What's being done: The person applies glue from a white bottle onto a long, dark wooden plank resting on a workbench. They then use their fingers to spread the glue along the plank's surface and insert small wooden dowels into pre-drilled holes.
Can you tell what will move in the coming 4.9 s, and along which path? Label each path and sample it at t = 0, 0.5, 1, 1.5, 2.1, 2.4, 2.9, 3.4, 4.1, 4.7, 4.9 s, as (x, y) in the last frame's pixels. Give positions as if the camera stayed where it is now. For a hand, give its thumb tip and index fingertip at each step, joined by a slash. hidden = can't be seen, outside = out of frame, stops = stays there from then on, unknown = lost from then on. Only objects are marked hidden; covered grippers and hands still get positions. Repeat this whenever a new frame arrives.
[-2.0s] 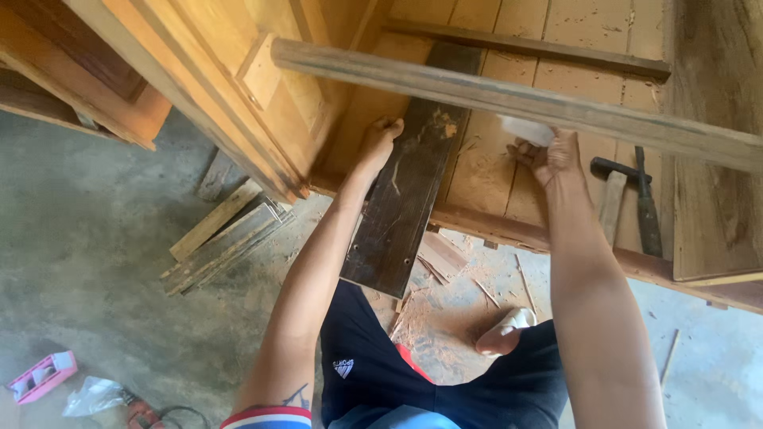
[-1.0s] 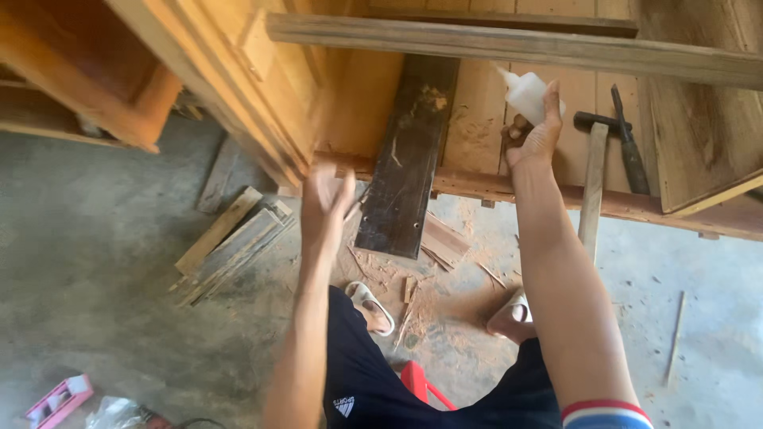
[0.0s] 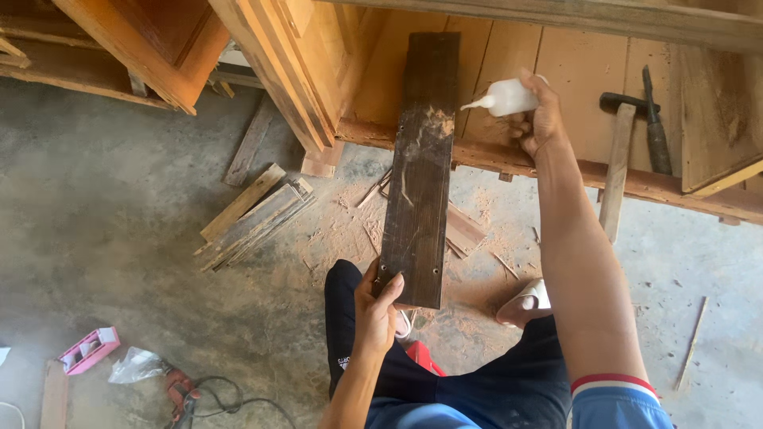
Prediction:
left hand: (402, 284)/(398, 261) (393, 307)/(386, 274) (394, 308)/(387, 275) (397, 310)/(389, 277) (397, 312)/(390, 276) (397, 311)/(388, 277) (392, 313)/(383, 278) (392, 314)/(383, 279) (392, 312)/(382, 276) (387, 307)/(378, 274) (386, 306)/(380, 273)
right hand: (523, 74)/(519, 91) (513, 73)/(506, 96) (502, 78)/(501, 98) (499, 83)/(498, 98) (497, 82)/(502, 101) (501, 80)/(502, 95) (499, 83)/(502, 100) stops

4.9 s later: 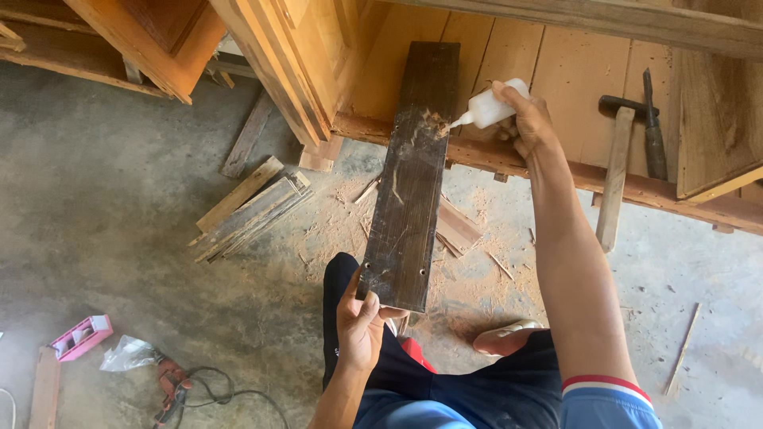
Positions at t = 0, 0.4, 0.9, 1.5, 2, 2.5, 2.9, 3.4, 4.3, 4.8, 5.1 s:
long dark wooden plank: (414, 175) (411, 175) (410, 174) (411, 174) (410, 175) (410, 176) (412, 172) (411, 173) (419, 156) (424, 164) (425, 155)
white glue bottle: (495, 105) (495, 103) (497, 102) (492, 103) (491, 102) (540, 74) (552, 82) (546, 80) (542, 87) stops
left hand: (375, 303)/(370, 270) (368, 298)/(368, 269) (364, 298)/(364, 267) (366, 301)/(363, 270) (369, 302)/(365, 270) (353, 287)/(367, 257) (386, 218)/(389, 214) (408, 156)/(397, 143) (421, 146)/(406, 107) (430, 145)/(418, 123) (431, 142)/(426, 114)
right hand: (492, 83)/(496, 98) (496, 79)/(501, 96) (498, 79)/(501, 93) (492, 82)/(491, 95) (490, 81)/(493, 94) (526, 83)/(551, 67) (522, 95)/(571, 68) (524, 97)/(609, 60) (495, 126)/(492, 116) (493, 113)/(490, 106) (486, 117)/(484, 101)

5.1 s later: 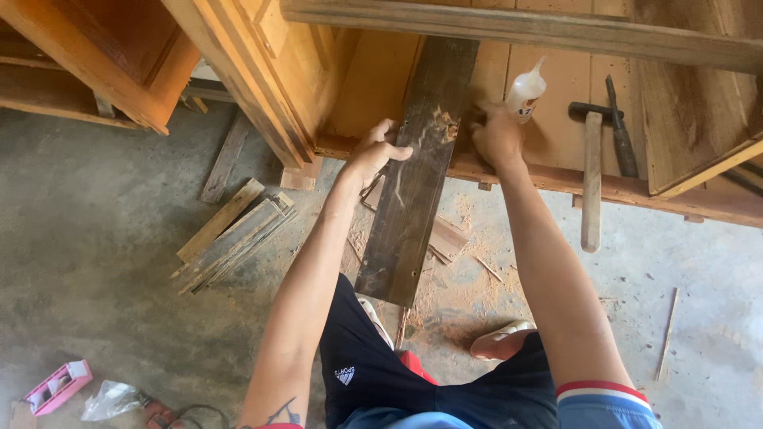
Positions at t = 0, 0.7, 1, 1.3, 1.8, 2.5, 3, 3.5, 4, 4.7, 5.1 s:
long dark wooden plank: (418, 167) (409, 166) (408, 166) (407, 168) (406, 167) (405, 167) (407, 172) (418, 162) (449, 160) (443, 158) (435, 159)
left hand: (425, 154)/(416, 127) (412, 154)/(404, 132) (411, 143)/(404, 128) (407, 138)/(402, 126) (408, 140)/(402, 128) (407, 140)/(404, 127) (412, 134)/(406, 122) (431, 102)/(432, 100) (448, 135)/(452, 107) (428, 97)/(371, 51) (414, 87)/(356, 51)
right hand: (473, 126)/(470, 111) (470, 131)/(463, 122) (430, 102)/(431, 98) (392, 109)/(392, 105) (392, 115)/(389, 115) (416, 108)/(413, 106) (405, 120)/(403, 112) (445, 107)/(434, 106) (445, 114)/(453, 110) (449, 109)/(447, 110) (439, 118)/(455, 125)

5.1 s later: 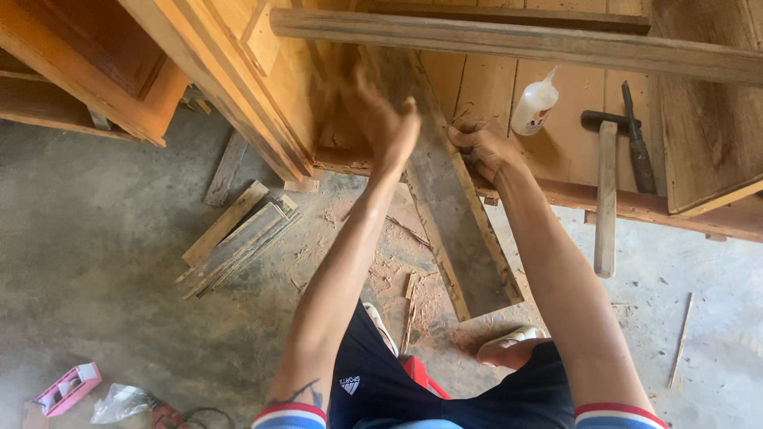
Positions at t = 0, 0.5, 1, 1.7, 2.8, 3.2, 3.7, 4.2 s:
long dark wooden plank: (436, 179) (439, 156) stops
left hand: (414, 104)/(353, 67) (428, 100)/(428, 103) (450, 138)/(450, 106) stops
right hand: (441, 136)/(457, 144) (452, 123)/(458, 119) (457, 124)/(467, 120) (500, 151)/(496, 137) (458, 110)/(459, 104) (468, 105)/(466, 94) (450, 104)/(462, 98) (527, 122)/(581, 101)

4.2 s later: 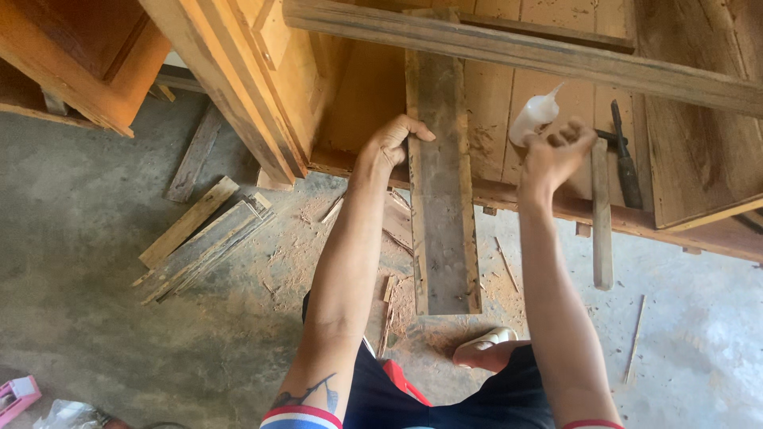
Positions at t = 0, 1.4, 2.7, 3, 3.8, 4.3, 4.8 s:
long dark wooden plank: (440, 163) (447, 168) (446, 166) (445, 167) (444, 164) (435, 164) (414, 159)
white glue bottle: (534, 119) (516, 134) (513, 132) (511, 134) (558, 126) (552, 127) (552, 127)
left hand: (449, 142)/(448, 115) (449, 142)/(448, 112) (451, 138)/(451, 114) (452, 140)/(452, 115) (450, 138)/(449, 114) (434, 139)/(420, 116) (418, 79)/(416, 106)
right hand: (526, 133)/(578, 116) (523, 165)/(532, 125) (523, 162)/(526, 124) (521, 164)/(524, 127) (534, 146)/(582, 122) (411, 273)/(459, 200) (401, 260)/(426, 196)

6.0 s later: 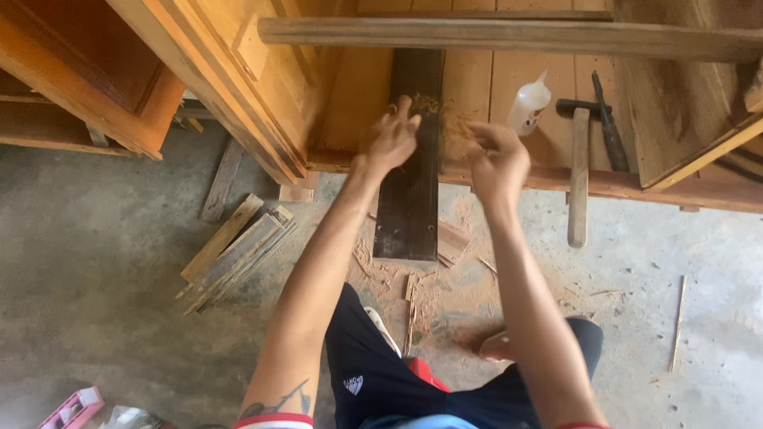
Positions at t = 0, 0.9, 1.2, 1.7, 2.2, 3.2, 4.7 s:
left hand: (427, 120)/(419, 92) (382, 130)/(398, 101) (383, 129)/(387, 88) (383, 118)/(389, 97) (401, 128)/(402, 114) (410, 130)/(399, 102) (410, 123)/(386, 77)
right hand: (472, 152)/(471, 130) (439, 90)/(441, 92) (391, 103)/(394, 101) (395, 93)/(396, 92) (455, 132)/(460, 135) (460, 141)/(462, 137) (515, 137)/(558, 112)

